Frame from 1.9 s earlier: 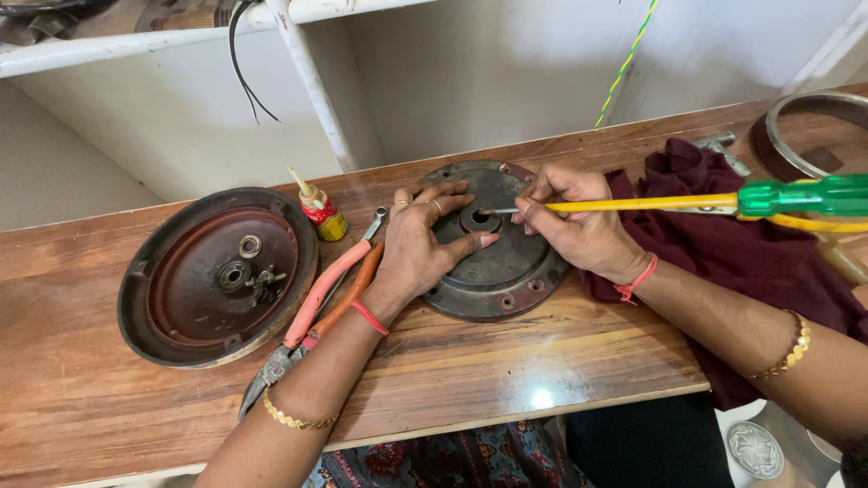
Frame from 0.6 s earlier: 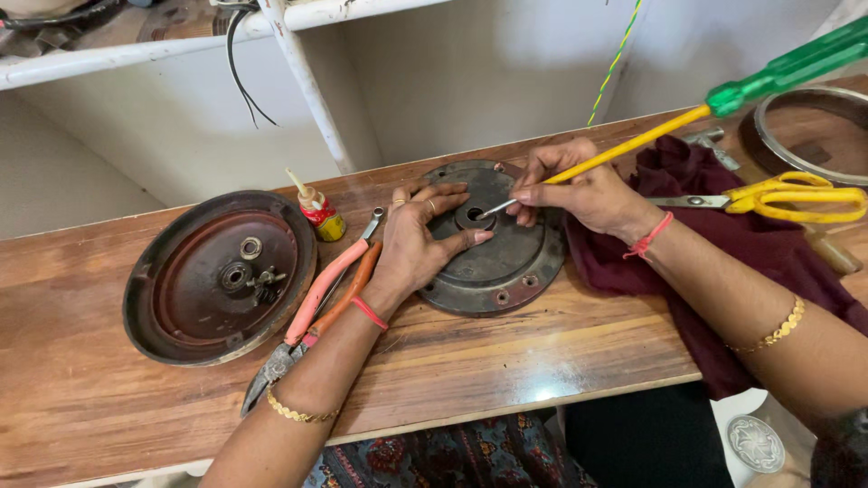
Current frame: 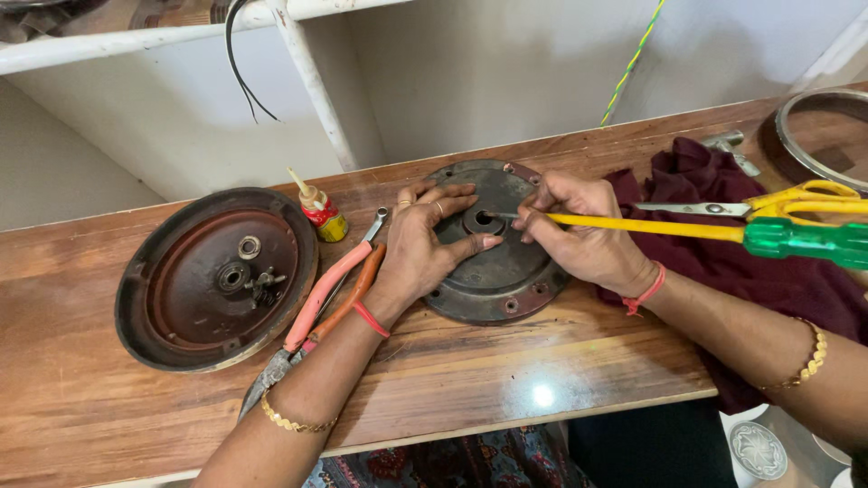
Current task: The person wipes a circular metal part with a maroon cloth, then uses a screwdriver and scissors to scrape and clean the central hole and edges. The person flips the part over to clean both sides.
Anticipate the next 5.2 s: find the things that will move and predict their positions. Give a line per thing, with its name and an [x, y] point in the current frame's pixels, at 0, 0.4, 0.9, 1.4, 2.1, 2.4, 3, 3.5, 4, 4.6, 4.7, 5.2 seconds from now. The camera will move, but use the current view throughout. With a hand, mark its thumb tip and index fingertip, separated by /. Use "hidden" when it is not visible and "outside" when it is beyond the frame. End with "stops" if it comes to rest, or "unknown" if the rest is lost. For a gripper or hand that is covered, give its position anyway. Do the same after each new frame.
screwdriver with green handle and yellow shaft: [689, 230] [693, 187] [708, 133] [809, 101] outside outside outside [799, 182] [775, 198] stops
yellow-handled scissors: [750, 209] [750, 209] [750, 209] [750, 209] [750, 209] [750, 209] [750, 209] [750, 209] [750, 209] [792, 242] [795, 244] [577, 303]
left hand: [494, 247]/[473, 201] [494, 248]/[476, 202] [495, 248]/[477, 200] [479, 215]/[476, 201] [472, 213]/[476, 199] [471, 211]/[475, 196] [476, 212]/[480, 197] [471, 211]/[477, 197] [473, 212]/[479, 197] [467, 207]/[475, 190] [467, 202]/[472, 181] [505, 245]/[539, 199]
right hand: [524, 214]/[538, 218] [522, 202]/[533, 209] [529, 201]/[539, 201] [628, 180]/[637, 185] [674, 238]/[701, 250] [662, 250]/[698, 249] [857, 174]/outside [829, 188]/outside [852, 192]/[847, 172] [786, 245]/[776, 182] [789, 243]/[788, 190] [588, 264]/[571, 248]

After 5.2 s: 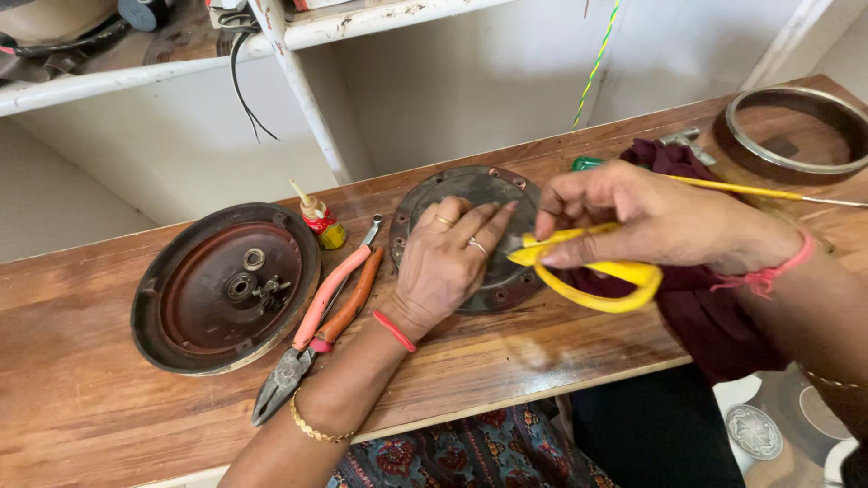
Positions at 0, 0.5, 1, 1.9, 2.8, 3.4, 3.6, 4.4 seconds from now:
yellow-handled scissors: [533, 251] [367, 183] [386, 192] [397, 195] [401, 204] [400, 186] [420, 183] [575, 133]
left hand: [487, 244]/[512, 200] [419, 189]/[423, 181] [434, 197]/[435, 188] [449, 203]/[451, 199] [450, 207]/[454, 204] [453, 200]/[448, 189] [463, 203]/[456, 184] [482, 248]/[461, 206]
right hand: [559, 253]/[544, 241] [540, 156]/[542, 168] [533, 186]/[537, 186] [532, 191]/[534, 189] [534, 193]/[534, 189] [489, 236]/[478, 198] [460, 225]/[446, 199] [487, 201]/[496, 191]

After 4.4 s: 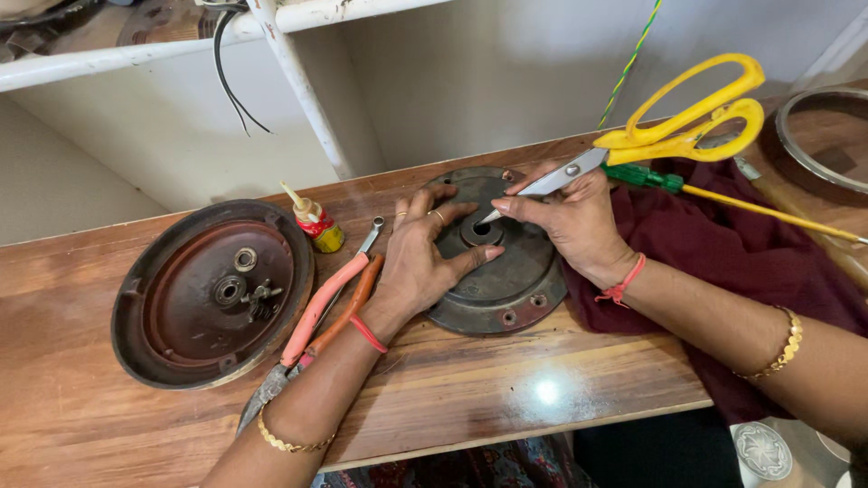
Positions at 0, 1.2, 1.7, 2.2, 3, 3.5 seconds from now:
yellow-handled scissors: [613, 149] [623, 176] [623, 174] [599, 146] [610, 222] [588, 322]
right hand: [502, 208]/[513, 196] [501, 208]/[520, 208] [501, 209]/[523, 212] [507, 210]/[522, 198] [503, 235]/[510, 225] [499, 263]/[500, 251]

